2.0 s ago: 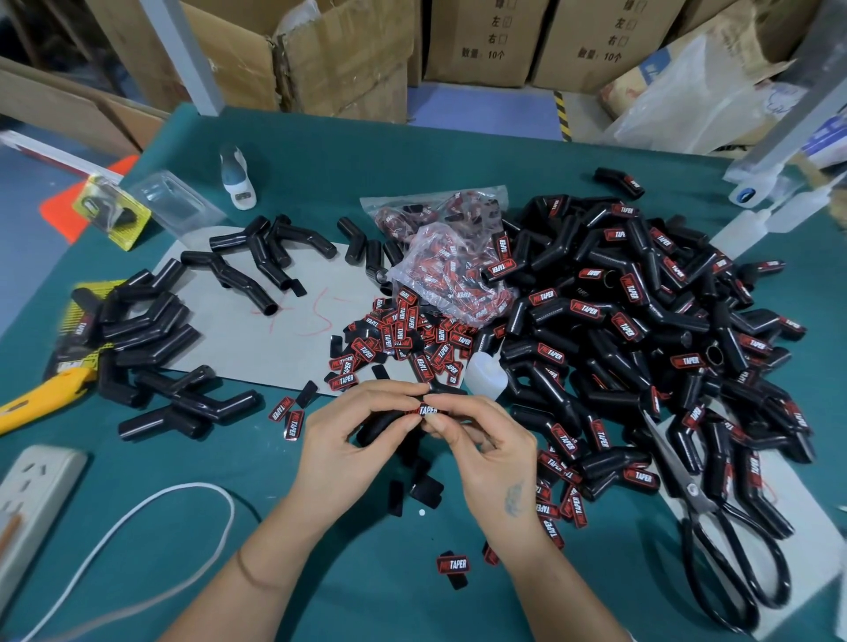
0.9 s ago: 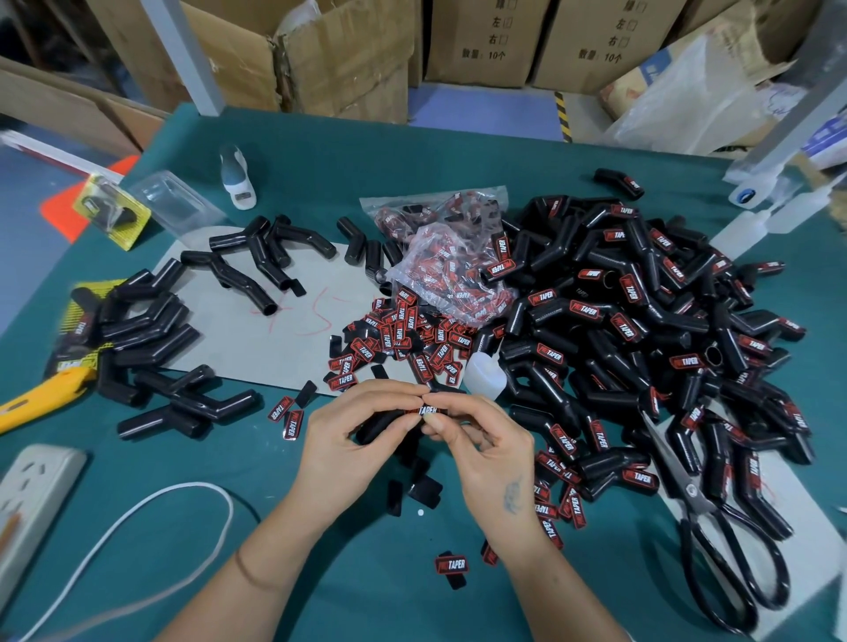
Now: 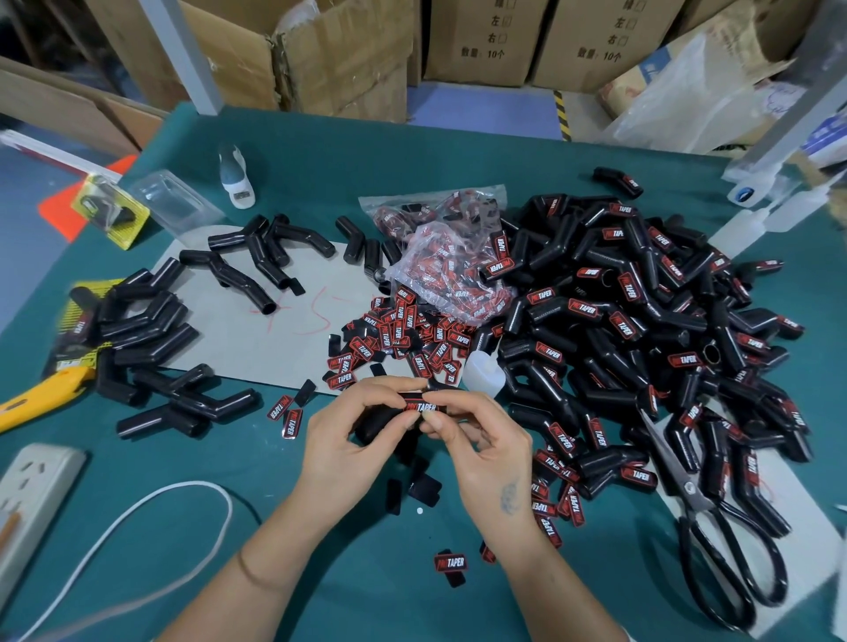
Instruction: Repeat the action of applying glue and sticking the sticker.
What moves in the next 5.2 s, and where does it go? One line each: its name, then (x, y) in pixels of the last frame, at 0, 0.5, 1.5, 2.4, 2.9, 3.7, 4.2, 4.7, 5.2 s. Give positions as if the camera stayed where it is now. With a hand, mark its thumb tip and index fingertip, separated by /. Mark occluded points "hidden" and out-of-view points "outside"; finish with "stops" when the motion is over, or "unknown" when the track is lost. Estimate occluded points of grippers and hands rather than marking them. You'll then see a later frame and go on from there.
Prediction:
left hand: (411, 410)/(404, 401) (411, 410)/(412, 400) (407, 411)/(430, 397) (416, 411)/(419, 381) (415, 409)/(416, 380) (401, 399)/(413, 385) (402, 398)/(417, 389) (411, 415)/(432, 393) (410, 408)/(413, 377)
right hand: (433, 410)/(429, 394) (433, 410)/(427, 394) (431, 417)/(439, 388) (426, 416)/(441, 369) (436, 410)/(443, 365) (442, 404)/(439, 368) stops

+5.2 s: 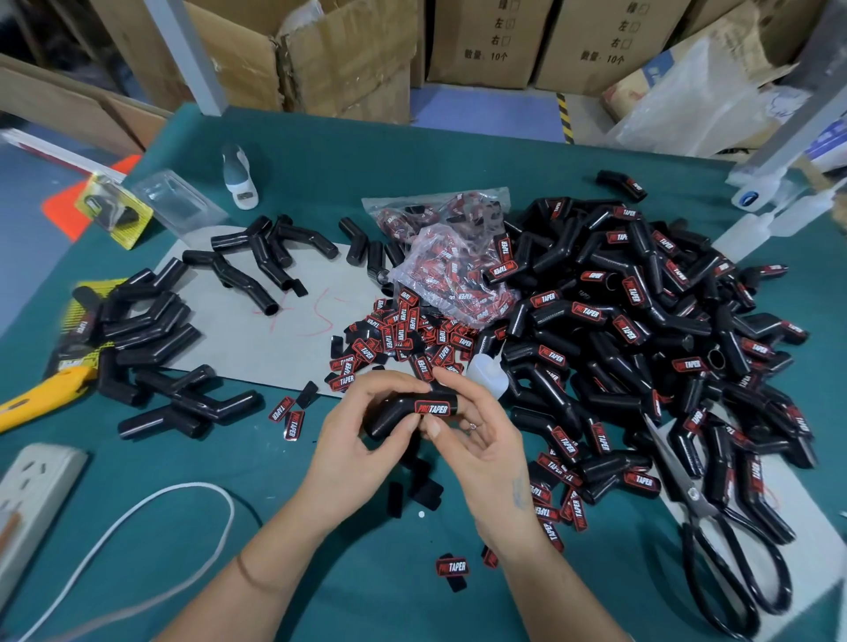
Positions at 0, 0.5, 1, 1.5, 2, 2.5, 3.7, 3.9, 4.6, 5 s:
black bent pipe fitting with red sticker: (409, 406) (413, 414) (414, 414) (413, 413) (411, 412) (399, 411) stops
left hand: (413, 411)/(416, 380) (416, 419)/(416, 379) (418, 415)/(411, 380) (420, 417)/(412, 381) (414, 415)/(419, 389) (410, 407)/(420, 398) (415, 412)/(418, 404) (419, 414)/(420, 406) (413, 411)/(416, 401) (413, 410)/(413, 399)
right hand: (428, 419)/(438, 372) (425, 419)/(443, 368) (427, 417)/(450, 365) (429, 415)/(449, 363) (443, 411)/(449, 365) (451, 411)/(442, 363) (443, 417)/(434, 360) (442, 424)/(433, 363) (457, 413)/(449, 360) (457, 413)/(451, 361)

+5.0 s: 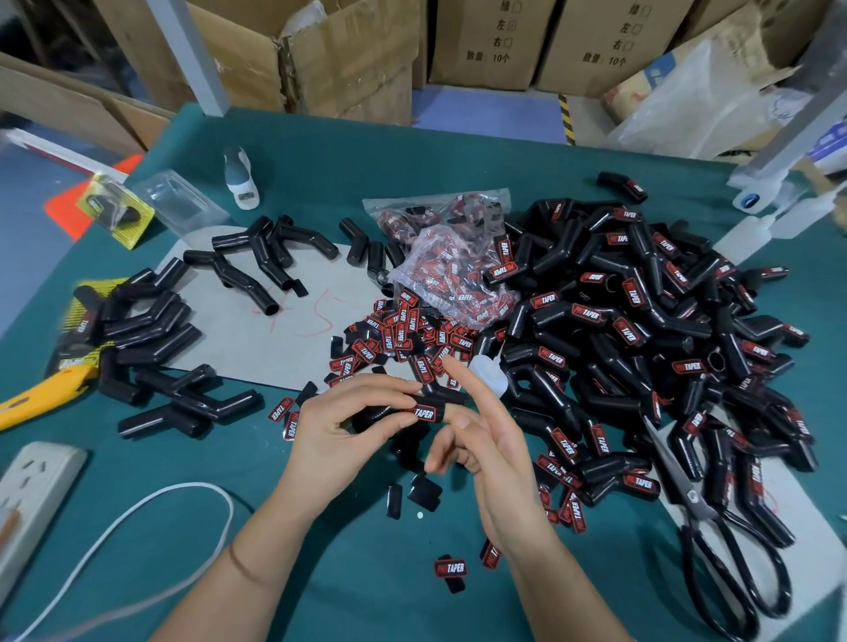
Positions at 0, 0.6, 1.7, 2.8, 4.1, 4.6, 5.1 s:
right hand: (456, 414)/(450, 362) (447, 416)/(446, 364) (428, 416)/(446, 369) (427, 421)/(451, 364) (435, 415)/(451, 359) stops

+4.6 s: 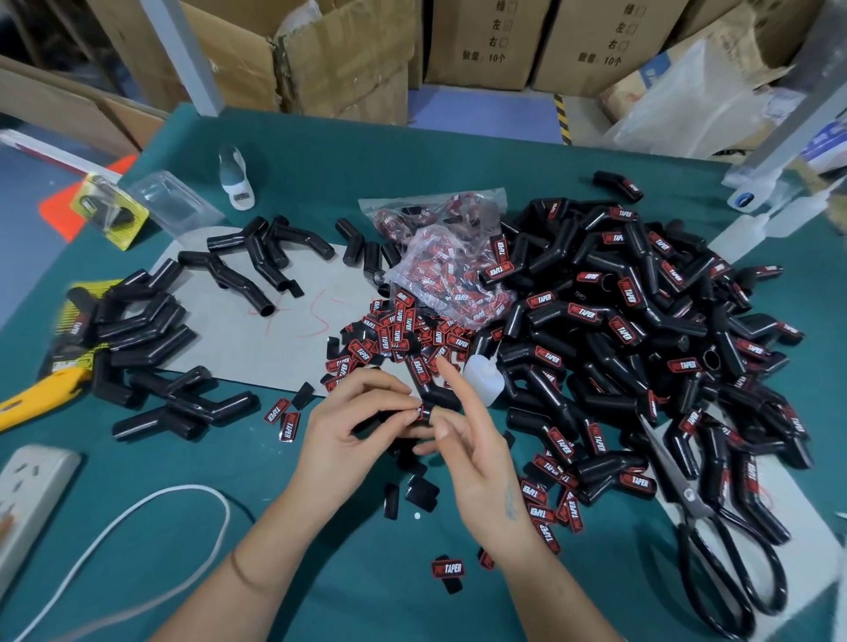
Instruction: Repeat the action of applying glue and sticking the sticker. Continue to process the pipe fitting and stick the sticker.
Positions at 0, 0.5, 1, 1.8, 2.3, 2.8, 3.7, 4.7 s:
black bent pipe fitting with red sticker: (393, 416) (394, 419) (401, 420) (491, 383) (600, 347) (596, 372) hidden hidden
plain black bent pipe fitting: (244, 286) (244, 286) (244, 286) (244, 286) (242, 287) (334, 316) (397, 390) (363, 384)
left hand: (410, 409)/(414, 404) (409, 411)/(417, 409) (405, 416)/(412, 412) (361, 375)/(371, 339) (273, 325)/(269, 288) (314, 338)/(328, 331) (370, 374)/(374, 331) (364, 387)/(379, 338)
right hand: (438, 420)/(444, 360) (435, 421)/(441, 363) (437, 421)/(448, 364) (550, 409)/(564, 362) (627, 368)/(642, 336) (486, 399)/(513, 354) (495, 381)/(493, 347) (489, 387)/(498, 364)

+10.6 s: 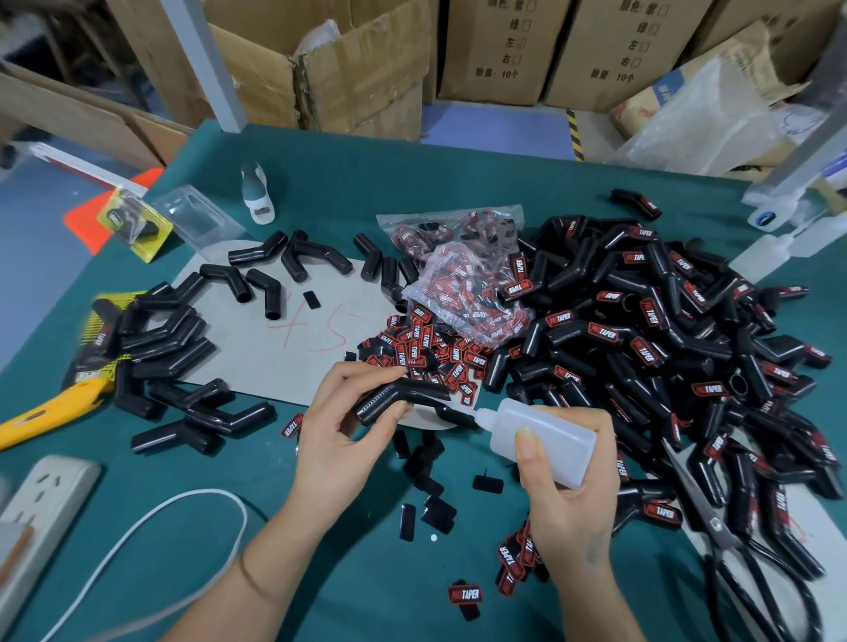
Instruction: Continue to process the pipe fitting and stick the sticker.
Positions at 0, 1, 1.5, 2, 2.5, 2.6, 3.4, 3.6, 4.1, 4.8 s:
right hand: (522, 432)/(542, 418) (522, 433)/(542, 416) (525, 432)/(545, 416) (522, 433)/(545, 416) (524, 432)/(547, 415) (523, 433)/(545, 416) (524, 433)/(547, 417) (529, 431)/(552, 417) (531, 431)/(553, 415) (537, 429)/(559, 416)

